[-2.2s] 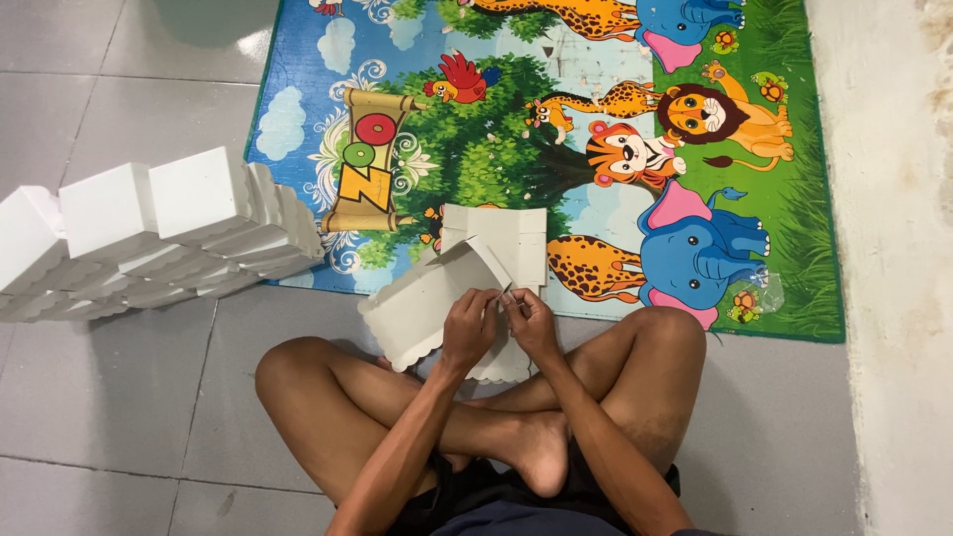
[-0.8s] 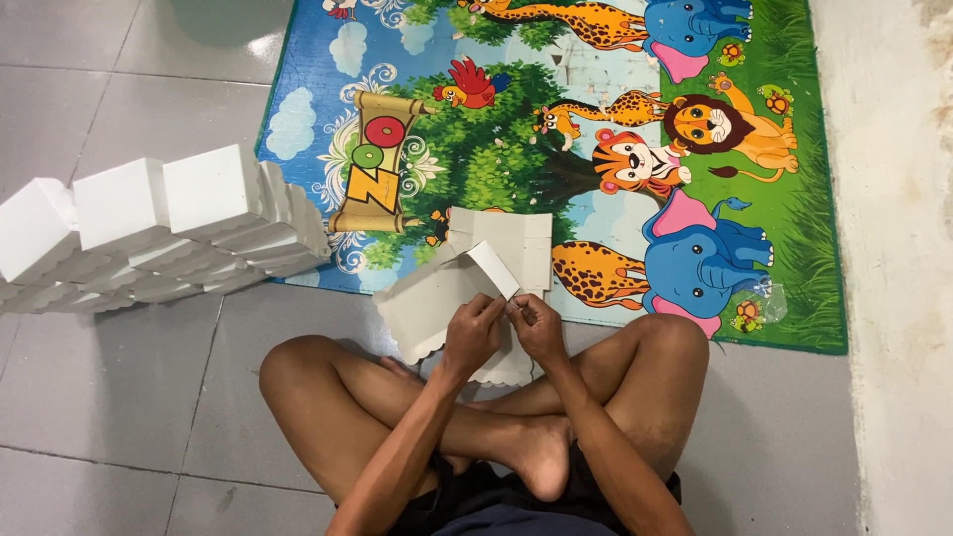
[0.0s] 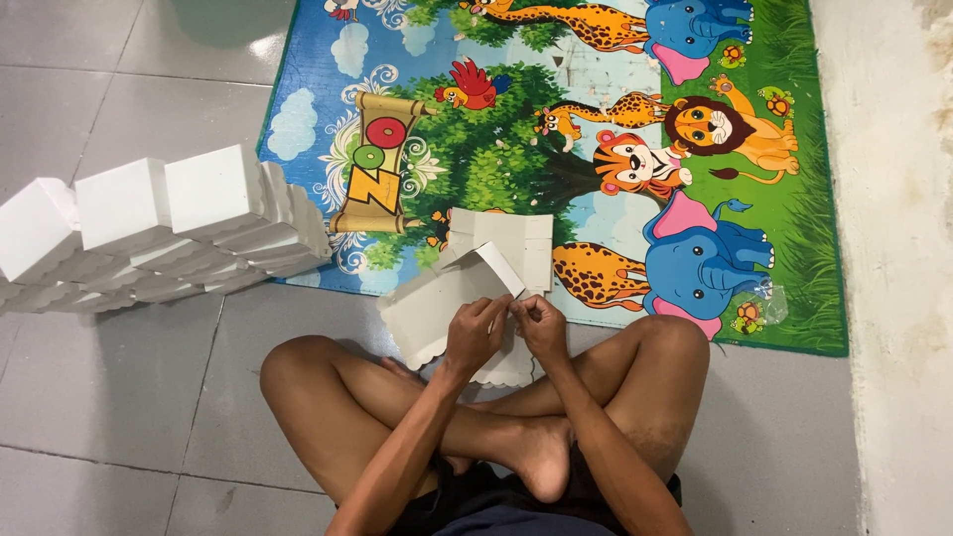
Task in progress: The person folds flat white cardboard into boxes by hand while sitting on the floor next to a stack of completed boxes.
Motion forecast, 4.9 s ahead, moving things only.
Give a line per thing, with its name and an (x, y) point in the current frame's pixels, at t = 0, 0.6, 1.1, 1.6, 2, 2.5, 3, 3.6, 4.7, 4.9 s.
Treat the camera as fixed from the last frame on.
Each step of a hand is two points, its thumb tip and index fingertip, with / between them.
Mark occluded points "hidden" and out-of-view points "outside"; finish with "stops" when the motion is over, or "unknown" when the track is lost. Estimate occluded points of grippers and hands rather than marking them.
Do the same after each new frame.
white scalloped cardboard box blank: (450, 305) (456, 313) (476, 298) (504, 260) (503, 269) (486, 284) (508, 288) (508, 302) (477, 315) (478, 319)
left hand: (503, 309)/(511, 301) (515, 318)/(520, 303) (520, 333)/(529, 339) (462, 297)/(481, 291) (458, 307)/(462, 278) (465, 309)/(456, 274) (472, 297)/(477, 283) (515, 316)/(504, 303) (497, 308)/(494, 305) (504, 309)/(495, 310)
right hand: (512, 300)/(516, 312) (515, 300)/(524, 314) (572, 270)/(527, 277) (535, 299)/(529, 264) (510, 287)/(541, 263) (520, 305)/(514, 277) (540, 297)/(534, 285) (539, 298)/(531, 284) (511, 298)/(508, 312) (511, 299)/(510, 308)

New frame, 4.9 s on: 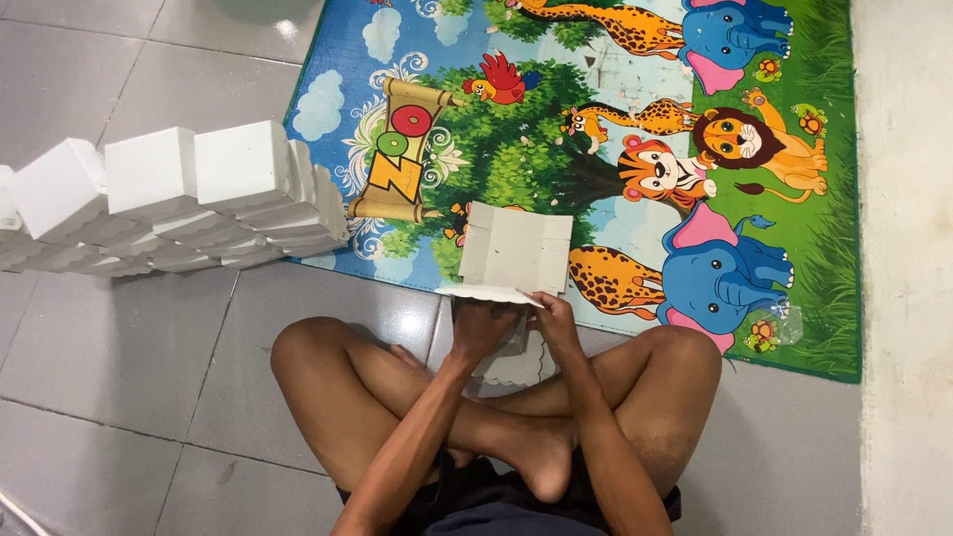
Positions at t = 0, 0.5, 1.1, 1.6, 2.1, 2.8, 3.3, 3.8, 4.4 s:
white scalloped cardboard box blank: (491, 311) (490, 308) (488, 311) (487, 317) (479, 320) (481, 306) (489, 311) (495, 305) (482, 290)
left hand: (519, 303)/(509, 304) (511, 307)/(510, 303) (510, 302)/(510, 306) (513, 308)/(514, 316) (511, 306)/(510, 307) (505, 301)/(507, 318) (508, 314)/(508, 322) (492, 291)/(499, 301) (504, 289)/(501, 295)
right hand: (526, 295)/(524, 304) (520, 295)/(518, 306) (519, 297)/(518, 304) (527, 295)/(526, 305) (518, 296)/(519, 306) (518, 305)/(519, 312) (515, 299)/(524, 289) (519, 306)/(510, 297) (508, 310)/(495, 308)

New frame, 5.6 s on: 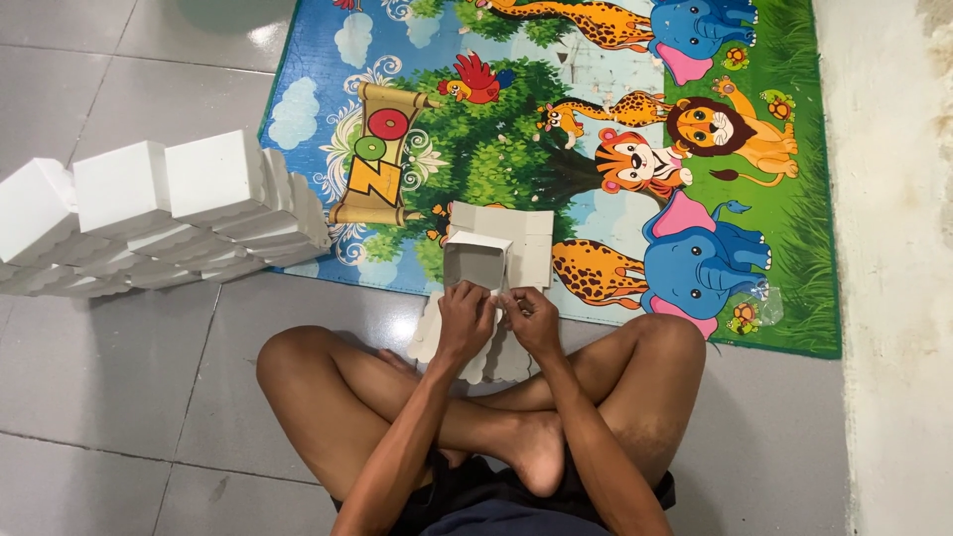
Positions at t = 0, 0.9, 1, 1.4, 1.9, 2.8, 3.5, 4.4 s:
white scalloped cardboard box blank: (474, 301) (473, 300) (474, 300) (473, 301) (478, 310) (483, 333) (484, 332) (466, 322)
left hand: (494, 298)/(489, 303) (498, 302)/(501, 299) (496, 302)/(502, 297) (498, 303)/(504, 298) (499, 302)/(503, 297) (496, 304)/(492, 295) (482, 305)/(474, 296) (456, 287)/(462, 274)
right hand: (503, 293)/(505, 298) (507, 294)/(508, 301) (508, 295)/(509, 301) (513, 293)/(514, 297) (515, 292)/(514, 290) (511, 298)/(505, 297) (520, 286)/(488, 286) (508, 289)/(496, 291)

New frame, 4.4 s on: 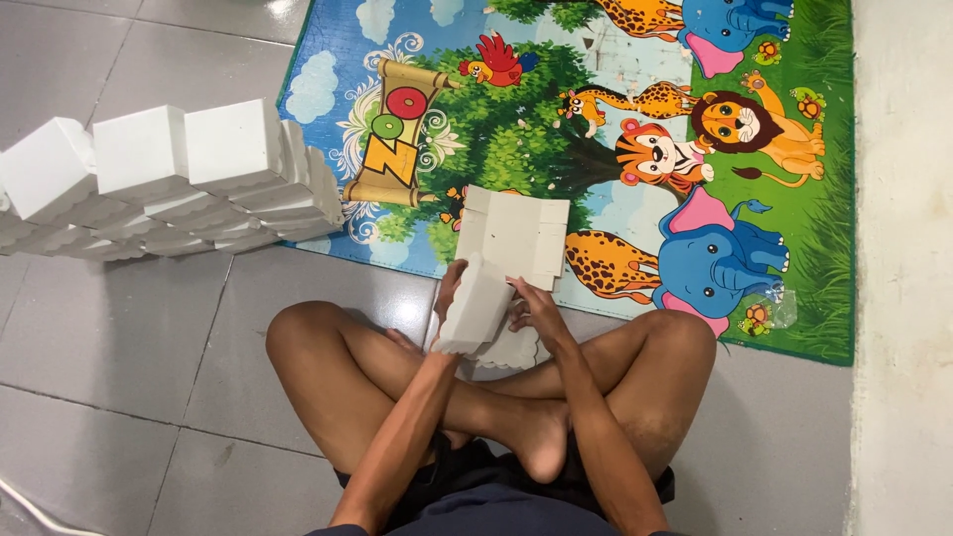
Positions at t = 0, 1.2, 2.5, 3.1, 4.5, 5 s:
white scalloped cardboard box blank: (475, 308) (498, 310) (505, 324) (518, 324) (492, 391) (487, 400)
left hand: (466, 273)/(473, 260) (475, 265)/(449, 236) (473, 266)/(490, 266) (495, 248)/(509, 248) (502, 328)/(492, 320) (510, 340)/(507, 334)
right hand: (519, 278)/(506, 279) (520, 276)/(532, 257) (549, 268)/(543, 256) (542, 272)/(529, 257) (523, 318)/(522, 322) (513, 334)/(516, 343)

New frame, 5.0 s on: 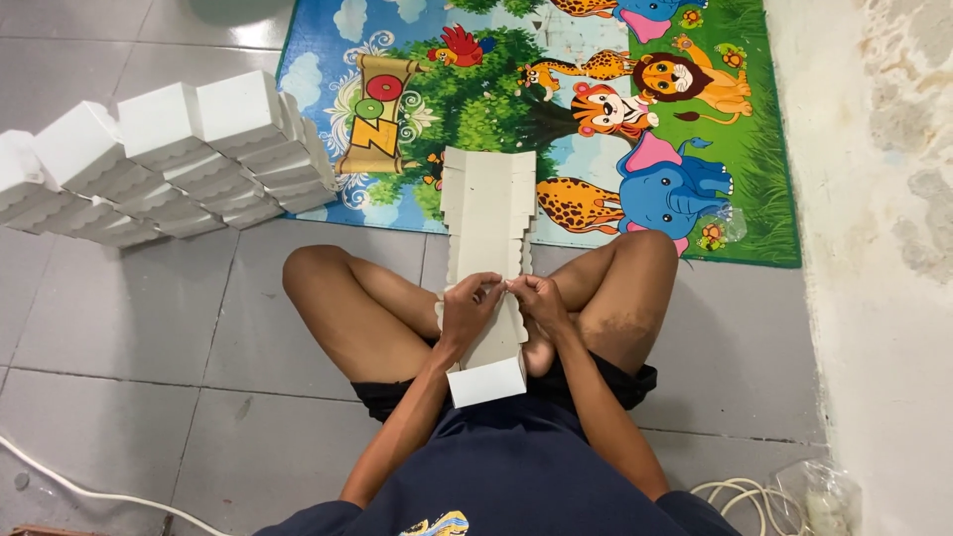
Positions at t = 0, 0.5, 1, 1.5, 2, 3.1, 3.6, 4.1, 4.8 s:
white scalloped cardboard box blank: (488, 342) (489, 354) (491, 359) (497, 365) stops
left hand: (503, 284)/(500, 278) (500, 295)/(499, 288) (494, 295)/(494, 288) (505, 307)/(506, 303) (509, 310)/(511, 305) (508, 312)/(509, 308) (505, 310)/(504, 305) stops
right hand: (506, 282)/(510, 290) (512, 291)/(515, 299) (514, 295)/(514, 299) (515, 296)/(515, 298) (515, 297)/(516, 299) (514, 300)/(517, 302) (516, 299)/(517, 302) (514, 302)/(511, 305) (512, 307)/(515, 312)

